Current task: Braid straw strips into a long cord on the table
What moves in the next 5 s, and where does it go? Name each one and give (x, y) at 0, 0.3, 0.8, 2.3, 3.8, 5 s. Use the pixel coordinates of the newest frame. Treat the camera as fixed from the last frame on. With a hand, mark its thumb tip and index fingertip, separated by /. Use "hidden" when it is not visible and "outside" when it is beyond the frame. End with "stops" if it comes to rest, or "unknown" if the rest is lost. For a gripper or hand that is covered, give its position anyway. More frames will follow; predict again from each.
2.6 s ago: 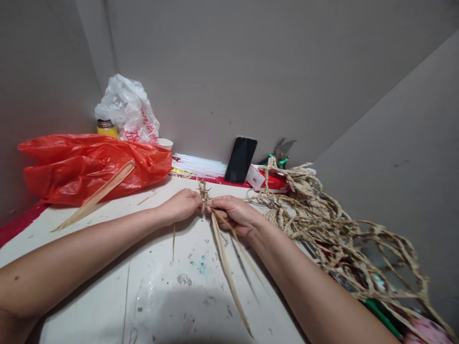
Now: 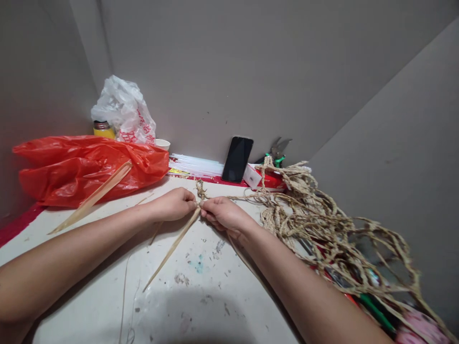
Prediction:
left hand: (197, 206)/(196, 215) (197, 215)/(196, 218) (198, 203)/(200, 204) (200, 211)/(192, 215) (195, 217)/(190, 226) (204, 212)/(199, 222)
right hand: (201, 206)/(205, 214) (198, 206)/(210, 214) (202, 207)/(205, 211) (198, 229)/(203, 237) (197, 209)/(212, 218) (202, 217)/(203, 226)

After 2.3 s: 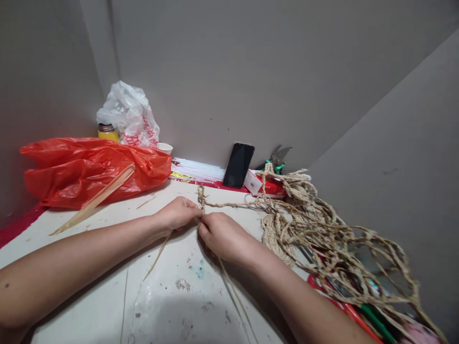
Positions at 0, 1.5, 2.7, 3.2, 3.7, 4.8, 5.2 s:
left hand: (203, 216)/(195, 219) (197, 222)/(192, 230) (207, 216)/(201, 227) (204, 216)/(201, 226) (202, 218)/(193, 221) (208, 219)/(201, 224) (214, 227)/(210, 232)
right hand: (200, 233)/(205, 242) (200, 213)/(215, 223) (204, 221)/(205, 230) (205, 216)/(206, 224) unknown

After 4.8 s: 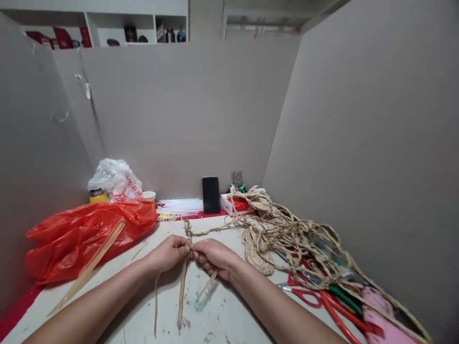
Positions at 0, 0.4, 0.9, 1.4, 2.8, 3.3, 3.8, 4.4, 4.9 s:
left hand: (195, 251)/(191, 258) (200, 257)/(200, 264) (188, 239)/(186, 241) (195, 253)/(194, 260) (198, 251)/(193, 256) (199, 253)/(193, 260) (189, 261)/(189, 263) (205, 292)/(195, 302) (196, 254)/(192, 259)
right hand: (192, 250)/(197, 256) (192, 253)/(199, 258) (193, 249)/(194, 254) (194, 255)/(197, 263) (197, 237)/(201, 248) (195, 252)/(202, 258) stops

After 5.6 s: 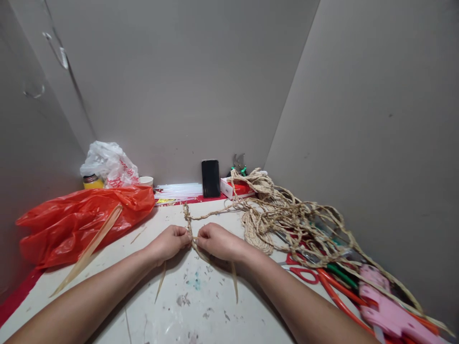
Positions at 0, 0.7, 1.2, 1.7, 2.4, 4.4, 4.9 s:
wide straw strip: (90, 248) (90, 248) (90, 248) (90, 248) (90, 248) (193, 258) (204, 287)
left hand: (196, 239)/(188, 244) (195, 240)/(188, 242) (198, 242)/(194, 247) (191, 247)/(191, 255) (197, 234)/(193, 245) unknown
right hand: (199, 245)/(205, 249) (188, 248)/(194, 264) (191, 236)/(200, 251) (191, 238)/(198, 246) (192, 240)/(194, 245) (172, 232)/(182, 230) (190, 249)/(200, 256)

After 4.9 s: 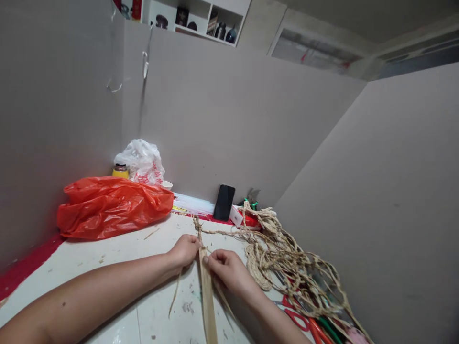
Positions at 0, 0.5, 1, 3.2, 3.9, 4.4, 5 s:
wide straw strip: (208, 298) (204, 294) (198, 305) (140, 238) stops
narrow straw strip: hidden hidden hidden (218, 265) (230, 297) (203, 317) (191, 309)
right hand: (205, 260)/(211, 269) (204, 265)/(210, 270) (201, 263)/(209, 270) (194, 216)/(192, 222) (212, 252)/(214, 259) (209, 253)/(210, 258) (204, 257)/(206, 262)

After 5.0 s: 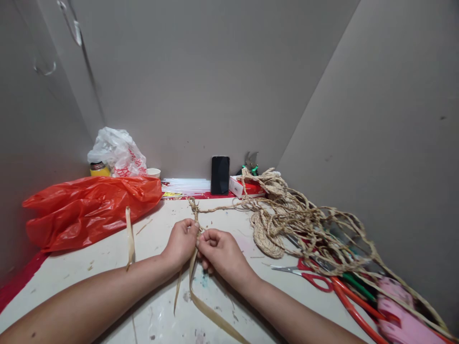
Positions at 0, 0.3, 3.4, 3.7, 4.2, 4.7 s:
narrow straw strip: (195, 297) (195, 296) (156, 237) stops
right hand: (197, 243)/(201, 247) (197, 243)/(201, 246) (193, 200)/(194, 202) (192, 203)/(195, 208) (211, 227)/(219, 239) (212, 234)/(215, 243)

